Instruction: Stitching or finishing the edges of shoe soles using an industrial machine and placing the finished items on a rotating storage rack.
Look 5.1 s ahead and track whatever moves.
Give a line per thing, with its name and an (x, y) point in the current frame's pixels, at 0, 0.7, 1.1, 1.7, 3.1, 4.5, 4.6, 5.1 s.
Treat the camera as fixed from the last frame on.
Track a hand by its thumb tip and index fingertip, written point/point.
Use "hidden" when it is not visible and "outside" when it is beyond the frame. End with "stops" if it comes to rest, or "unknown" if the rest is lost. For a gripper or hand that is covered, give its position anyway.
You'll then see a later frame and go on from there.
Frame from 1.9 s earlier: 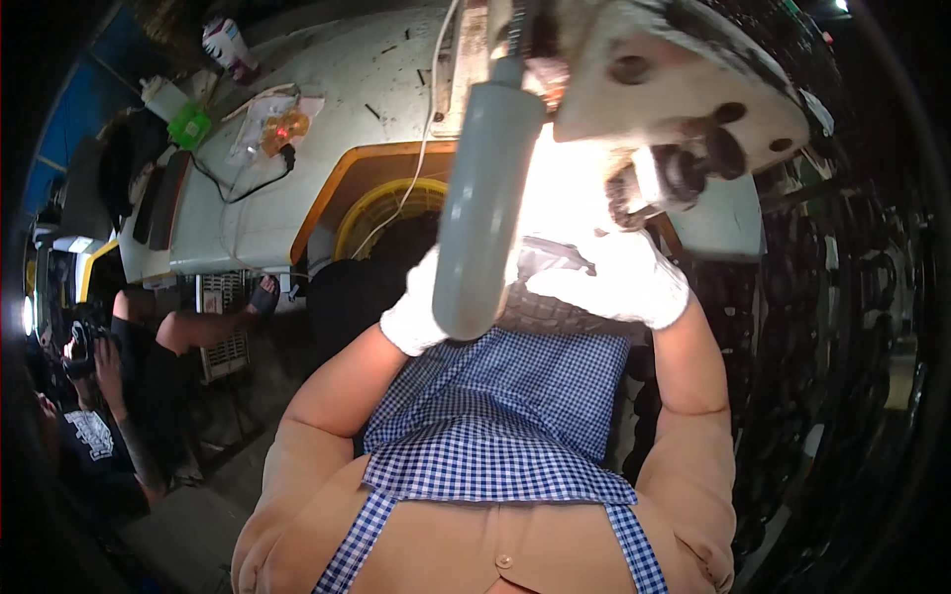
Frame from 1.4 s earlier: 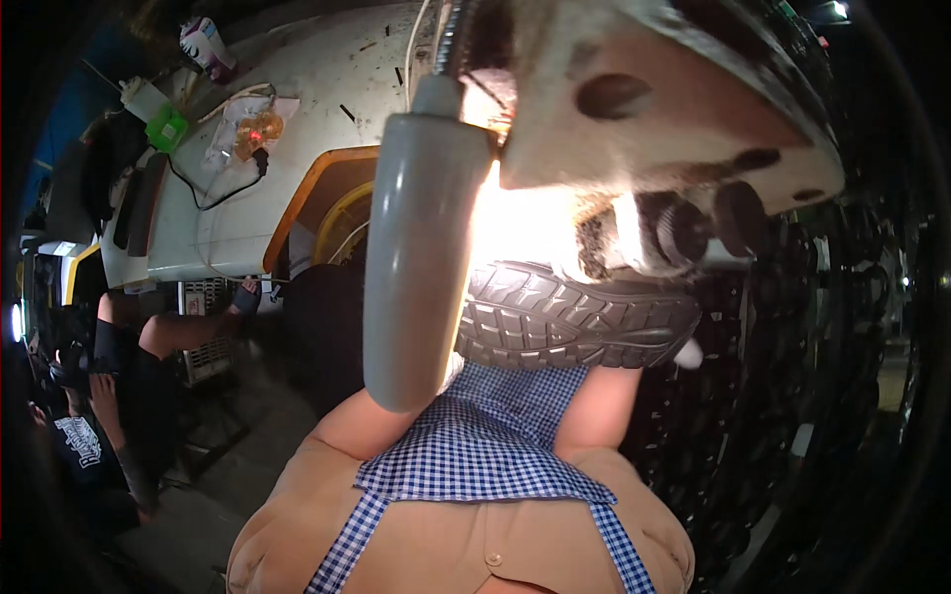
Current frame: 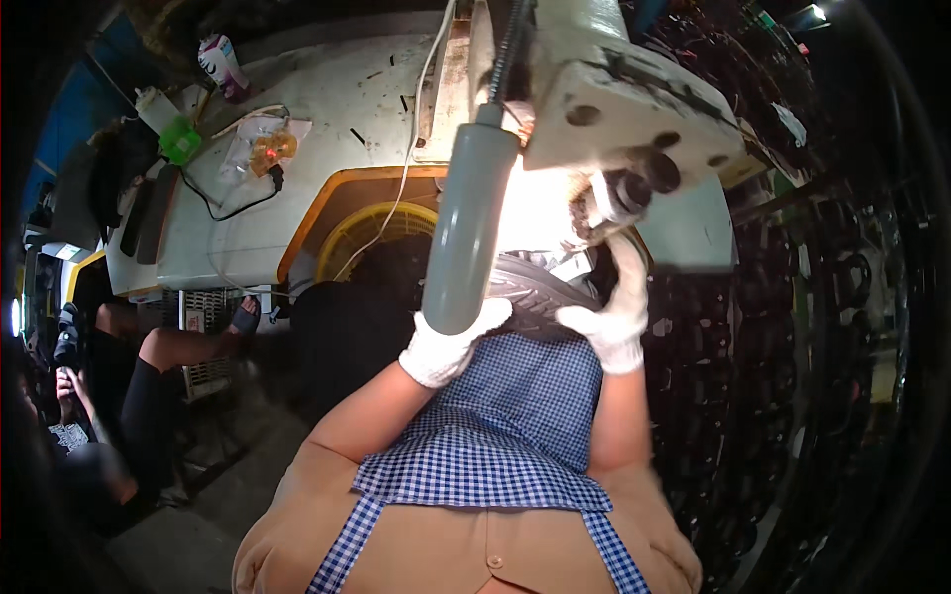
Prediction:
black sandal with treaded sole: (520, 294) (922, 271) (887, 177) hidden hidden hidden hidden hidden
black sandal with treaded sole: hidden hidden hidden (913, 305) (551, 316) (518, 314) (527, 306) (477, 297)
left hand: (500, 310)/(482, 260) (500, 356)/(504, 351) (781, 592)/(806, 553) (630, 455)/(655, 379) (467, 318)/(486, 272) (467, 290)/(462, 260) (470, 291)/(470, 261) (475, 294)/(474, 264)
right hand: (556, 307)/(611, 236) (895, 299)/(916, 302) (898, 184)/(901, 168) (902, 322)/(921, 331) (625, 348)/(637, 292) (527, 329)/(543, 295) (523, 325)/(541, 288) (528, 296)/(518, 237)

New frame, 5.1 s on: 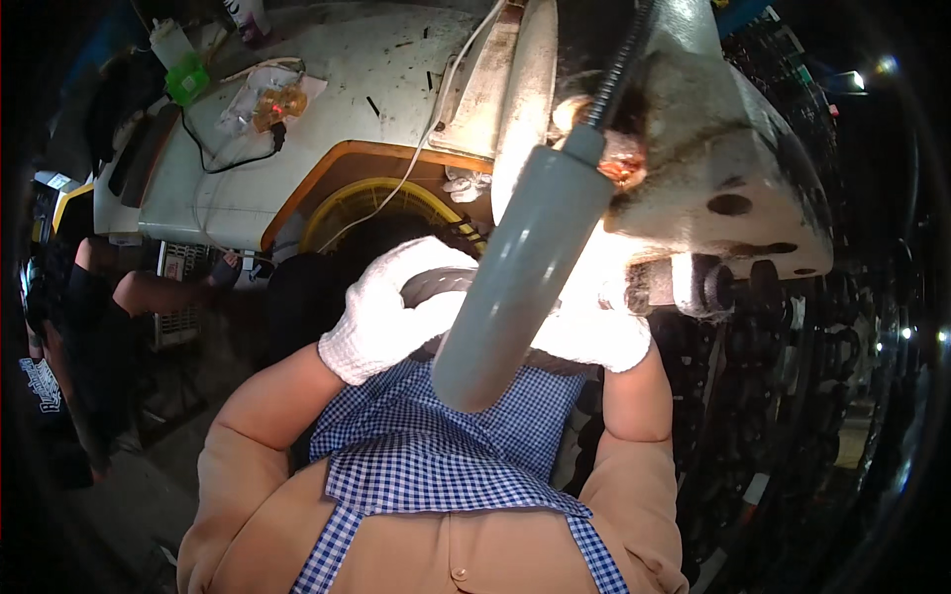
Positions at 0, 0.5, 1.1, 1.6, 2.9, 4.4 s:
black sandal with treaded sole: (464, 309) (530, 330) (424, 302) (500, 301) (912, 324) hidden
left hand: (462, 307)/(466, 274) (413, 295)/(436, 273) (288, 256)/(316, 242) (493, 332)/(489, 262) (439, 310)/(439, 298) (494, 448)/(528, 317)
right hand: (519, 314)/(518, 248) (603, 314)/(597, 276) (415, 338)/(428, 280) (498, 339)/(514, 269) unknown

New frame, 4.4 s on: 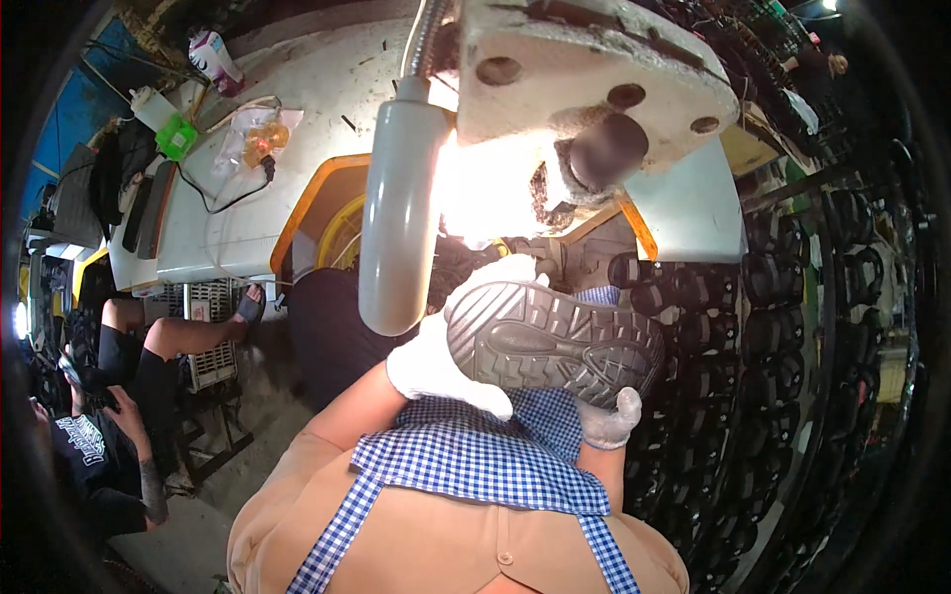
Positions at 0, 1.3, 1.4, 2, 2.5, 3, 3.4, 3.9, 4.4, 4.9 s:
black sandal with treaded sole: (553, 345) (456, 293) (435, 292) (446, 334) (496, 321) (512, 292) (527, 296) (461, 295) (473, 289) (539, 297)
left hand: (508, 417)/(524, 285) (380, 333)/(392, 257) (349, 330)/(361, 254) (420, 283)/(450, 245) (431, 286)/(433, 252) (453, 271)/(441, 235) (410, 276)/(427, 249) (313, 222)/(357, 196) (416, 280)/(413, 232) (481, 296)/(476, 255)
right hand: (628, 392)/(616, 338) (532, 332)/(552, 269) (492, 334)/(514, 264) (471, 327)/(440, 276) (497, 306)/(531, 248) (543, 288)/(521, 238) (659, 301)/(622, 218) (463, 322)/(468, 262) (487, 327)/(479, 248) (600, 334)/(605, 290)

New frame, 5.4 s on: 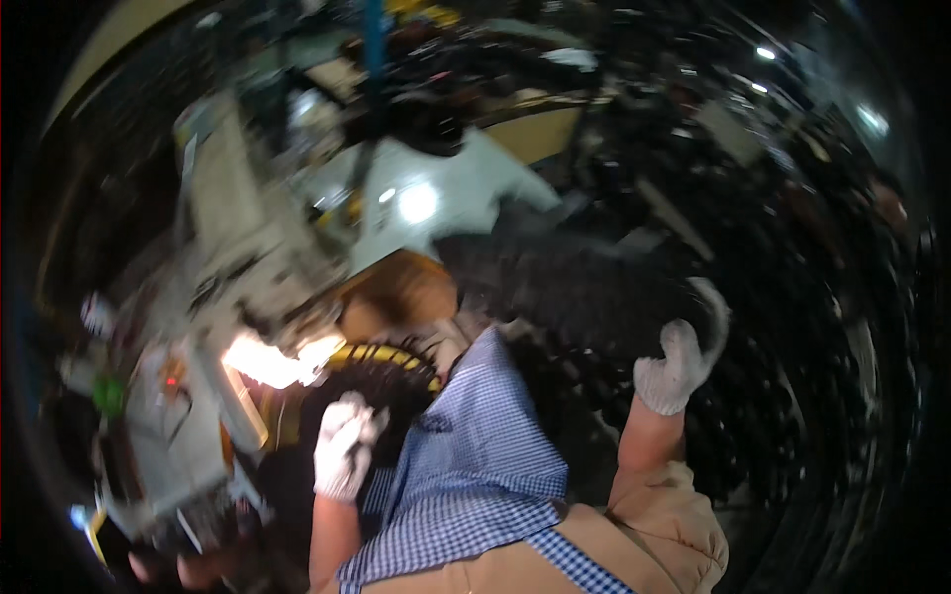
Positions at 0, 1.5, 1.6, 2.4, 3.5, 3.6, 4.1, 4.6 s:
black sandal with treaded sole: hidden (423, 434) (431, 429) (405, 392) (364, 409) (372, 403) (357, 405) (389, 383)
left hand: (355, 425)/(351, 413) (355, 470)/(355, 397) (367, 478)/(361, 395) (355, 444)/(335, 384) (341, 405)/(331, 386) (344, 406)/(331, 387) (338, 401)/(321, 376) (315, 400)/(307, 380)
right hand: (673, 314)/(691, 281) (506, 429)/(480, 376) (510, 425)/(485, 374) (481, 373)/(463, 321) (360, 407)/(344, 376) (382, 399)/(381, 351) (392, 390)/(373, 358) (469, 310)/(430, 292)

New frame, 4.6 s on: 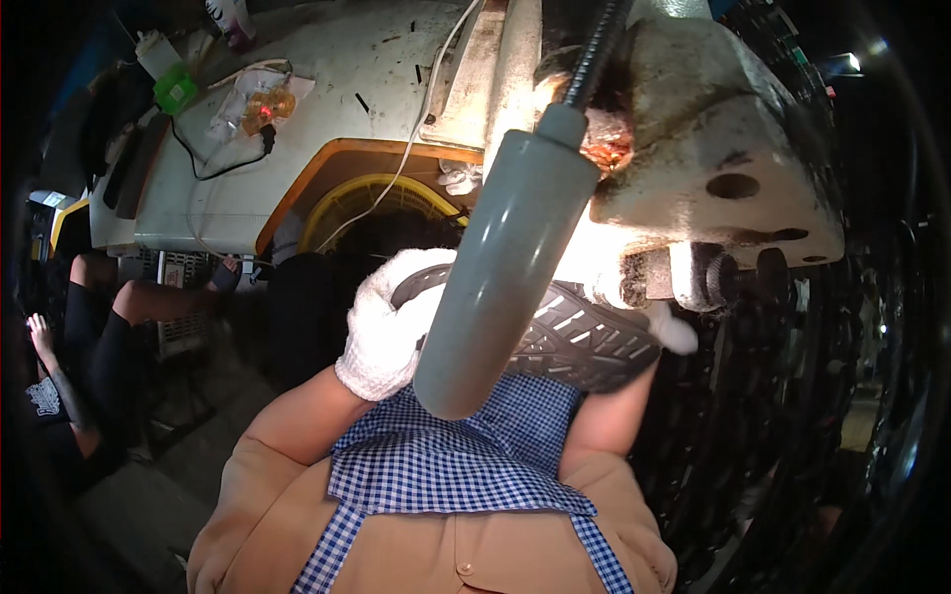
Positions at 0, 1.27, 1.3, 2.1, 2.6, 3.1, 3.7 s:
black sandal with treaded sole: (547, 330) (517, 301) (523, 311) (864, 516) hidden hidden hidden
black sandal with treaded sole: hidden hidden hidden hidden hidden (636, 413) (531, 369)
left hand: (454, 289)/(457, 253) (501, 324)/(492, 255) (499, 323)/(488, 257) (449, 337)/(451, 328) (481, 333)/(490, 326) (478, 358)/(530, 319) (475, 418)/(501, 312)
right hand: (662, 322)/(643, 272) (533, 334)/(571, 255) (543, 321)/(596, 237) (824, 530)/(838, 538) unknown

